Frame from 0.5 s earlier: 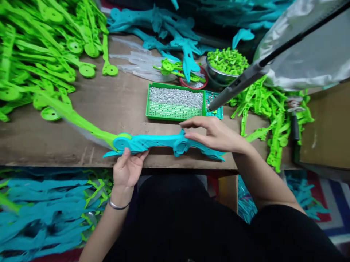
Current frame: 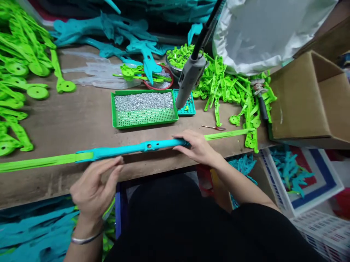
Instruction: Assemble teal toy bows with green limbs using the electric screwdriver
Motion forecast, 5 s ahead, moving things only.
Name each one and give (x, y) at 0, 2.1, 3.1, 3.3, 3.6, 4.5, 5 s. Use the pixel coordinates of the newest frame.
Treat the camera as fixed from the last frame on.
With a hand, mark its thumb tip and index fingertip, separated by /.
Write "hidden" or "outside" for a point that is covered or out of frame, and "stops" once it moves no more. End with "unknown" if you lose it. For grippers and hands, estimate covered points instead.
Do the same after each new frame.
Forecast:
left hand: (127, 169)/(121, 156) (166, 150)/(162, 136) (165, 150)/(162, 133) (165, 150)/(162, 133) (165, 150)/(162, 134) (167, 150)/(162, 134) (162, 167)/(154, 137)
right hand: (175, 147)/(172, 138) (163, 84)/(161, 83) unknown

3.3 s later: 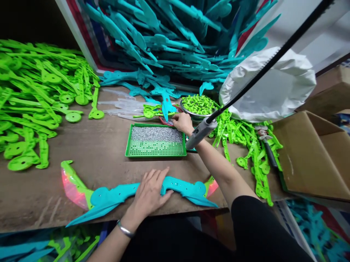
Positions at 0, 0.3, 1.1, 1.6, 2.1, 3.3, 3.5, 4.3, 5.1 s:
teal toy bow with green limbs: (153, 187) (153, 187) (155, 185) (157, 188) (158, 188) (153, 201) (153, 220) (137, 237) (142, 243)
cloth-wrapped hammer: (266, 144) (266, 144) (266, 144) (266, 144) (266, 144) (287, 151) (292, 152) (220, 146) (229, 225)
left hand: (169, 187)/(169, 168) (169, 187)/(168, 169) (172, 188)/(168, 169) (164, 208)/(161, 172) (163, 205)/(159, 171) (155, 215)/(161, 181) (156, 235)/(161, 200) (136, 251)/(143, 216) (148, 259)/(150, 220)
right hand: (174, 120)/(170, 119) (171, 120)/(168, 119) (194, 172)/(194, 170) (184, 185)/(183, 186) (182, 184)/(180, 185) unknown

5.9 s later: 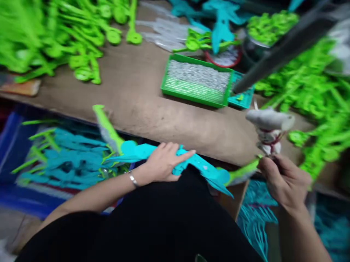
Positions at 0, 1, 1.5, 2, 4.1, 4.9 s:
teal toy bow with green limbs: (178, 159) (181, 165) (175, 167) (169, 161) (95, 169) (77, 167)
cloth-wrapped hammer: (269, 135) (109, 106) (222, 121) (286, 130) hidden hidden
left hand: (178, 173)/(192, 150) (181, 181)/(198, 158) (170, 170)/(190, 174) (164, 164)/(181, 168) (94, 189)/(90, 190) (86, 171)/(79, 174)
right hand: (259, 158)/(256, 153) (144, 117)/(142, 116) unknown

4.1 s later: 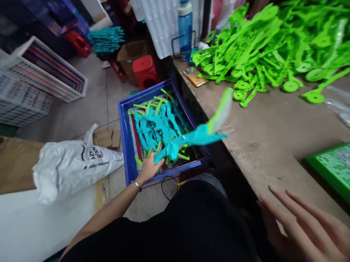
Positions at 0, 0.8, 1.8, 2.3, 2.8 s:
teal toy bow with green limbs: (174, 148) (158, 132) hidden hidden hidden
blue plastic crate of bows: (159, 131) (159, 131) (159, 131) (174, 129) (171, 125)
left hand: (163, 159)/(159, 156) (160, 139)/(155, 136) (162, 148)/(160, 141) (170, 164)/(167, 161) (173, 168)/(170, 167)
right hand: (261, 204)/(260, 188) (262, 183)/(267, 183) (263, 187)/(265, 184) (264, 189)/(267, 182) (265, 190)/(267, 183)

